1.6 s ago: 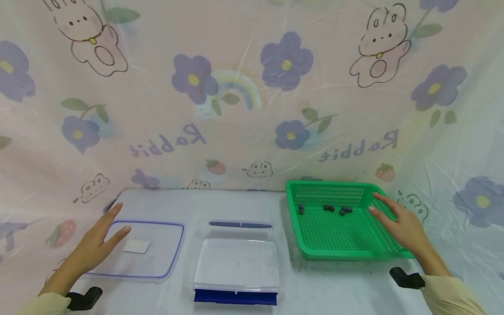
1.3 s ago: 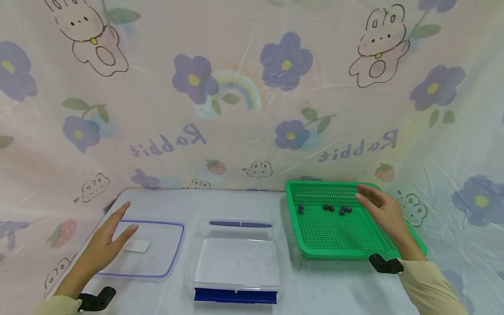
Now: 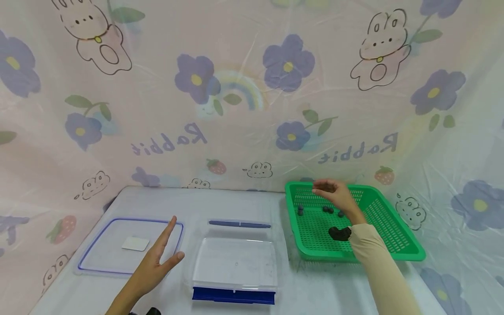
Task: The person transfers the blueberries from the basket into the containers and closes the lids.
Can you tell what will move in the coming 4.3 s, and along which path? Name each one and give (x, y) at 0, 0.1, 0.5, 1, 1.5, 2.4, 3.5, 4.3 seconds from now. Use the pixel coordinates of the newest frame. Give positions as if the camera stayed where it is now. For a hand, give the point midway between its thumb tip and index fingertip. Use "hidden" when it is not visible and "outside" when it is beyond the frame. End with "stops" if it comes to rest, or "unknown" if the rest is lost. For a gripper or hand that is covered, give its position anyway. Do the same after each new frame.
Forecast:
left hand: (179, 236) (182, 239) (191, 245) (196, 249) (197, 252) (203, 261) (205, 257) (207, 256)
right hand: (317, 189) (316, 191) (315, 195) (310, 200) (307, 206) (303, 213) (304, 215) (309, 205)

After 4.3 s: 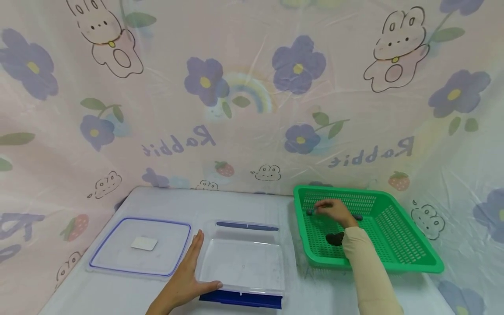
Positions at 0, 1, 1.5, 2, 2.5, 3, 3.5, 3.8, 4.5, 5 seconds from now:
blueberry: (315, 210) (320, 200) (316, 197) (294, 195) (259, 204) (229, 219) (212, 243) (213, 253) (217, 256) (218, 256)
right hand: (318, 210) (323, 200) (321, 195) (298, 196) (261, 207) (230, 222) (213, 246) (214, 256) (218, 258) (214, 250)

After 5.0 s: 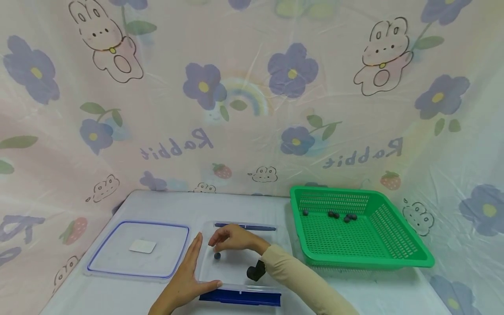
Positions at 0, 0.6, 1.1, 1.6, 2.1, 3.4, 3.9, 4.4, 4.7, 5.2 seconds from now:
blueberry: (305, 213) (305, 213) (305, 213) (305, 213) (305, 213) (305, 213) (305, 213) (305, 212) (308, 210) (313, 204)
right hand: (213, 250) (217, 237) (235, 224) (264, 205) (294, 188) (311, 210) (309, 215) (309, 214) (311, 211) (318, 206)

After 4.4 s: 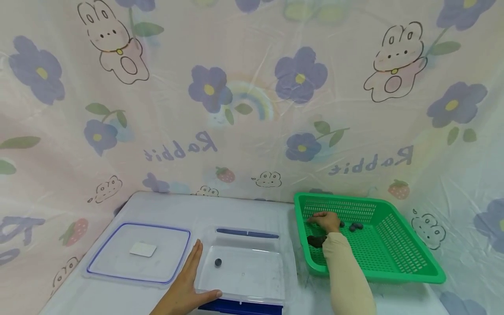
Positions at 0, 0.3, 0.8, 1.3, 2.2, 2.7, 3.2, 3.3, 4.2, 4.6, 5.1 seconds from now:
blueberry: (310, 220) (313, 218) (319, 212) (319, 207) (307, 199) (273, 207) (241, 229) (239, 231) (227, 255) (229, 261) (231, 264)
right hand: (314, 221) (316, 218) (323, 213) (323, 206) (310, 198) (275, 210) (244, 232) (240, 233) (228, 259) (231, 265) (233, 268)

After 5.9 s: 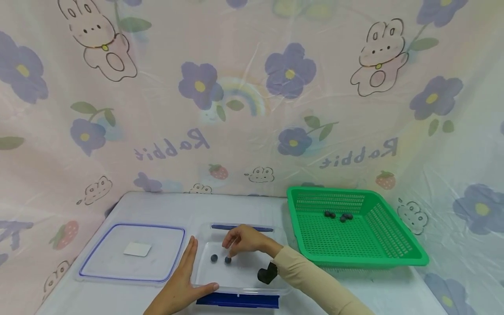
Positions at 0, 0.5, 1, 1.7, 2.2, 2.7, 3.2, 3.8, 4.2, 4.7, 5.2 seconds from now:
right hand: (228, 254) (225, 239) (233, 233) (253, 218) (287, 201) (321, 186) (346, 183) (344, 199) (341, 208) (340, 213) (337, 215)

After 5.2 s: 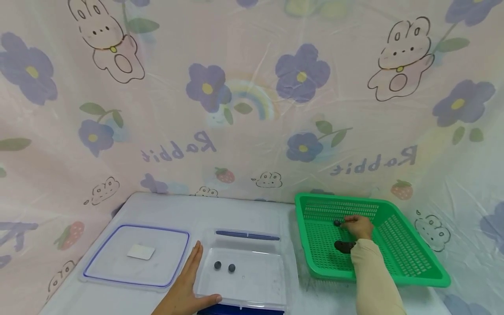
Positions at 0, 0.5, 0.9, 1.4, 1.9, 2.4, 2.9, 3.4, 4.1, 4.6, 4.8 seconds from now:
blueberry: (341, 224) (341, 225) (340, 223) (343, 216) (346, 206) (349, 198) (344, 195) (333, 195) (309, 201) (280, 211) (268, 215)
right hand: (348, 225) (347, 228) (346, 224) (348, 216) (350, 207) (354, 199) (349, 195) (337, 195) (313, 203) (283, 213) (270, 218)

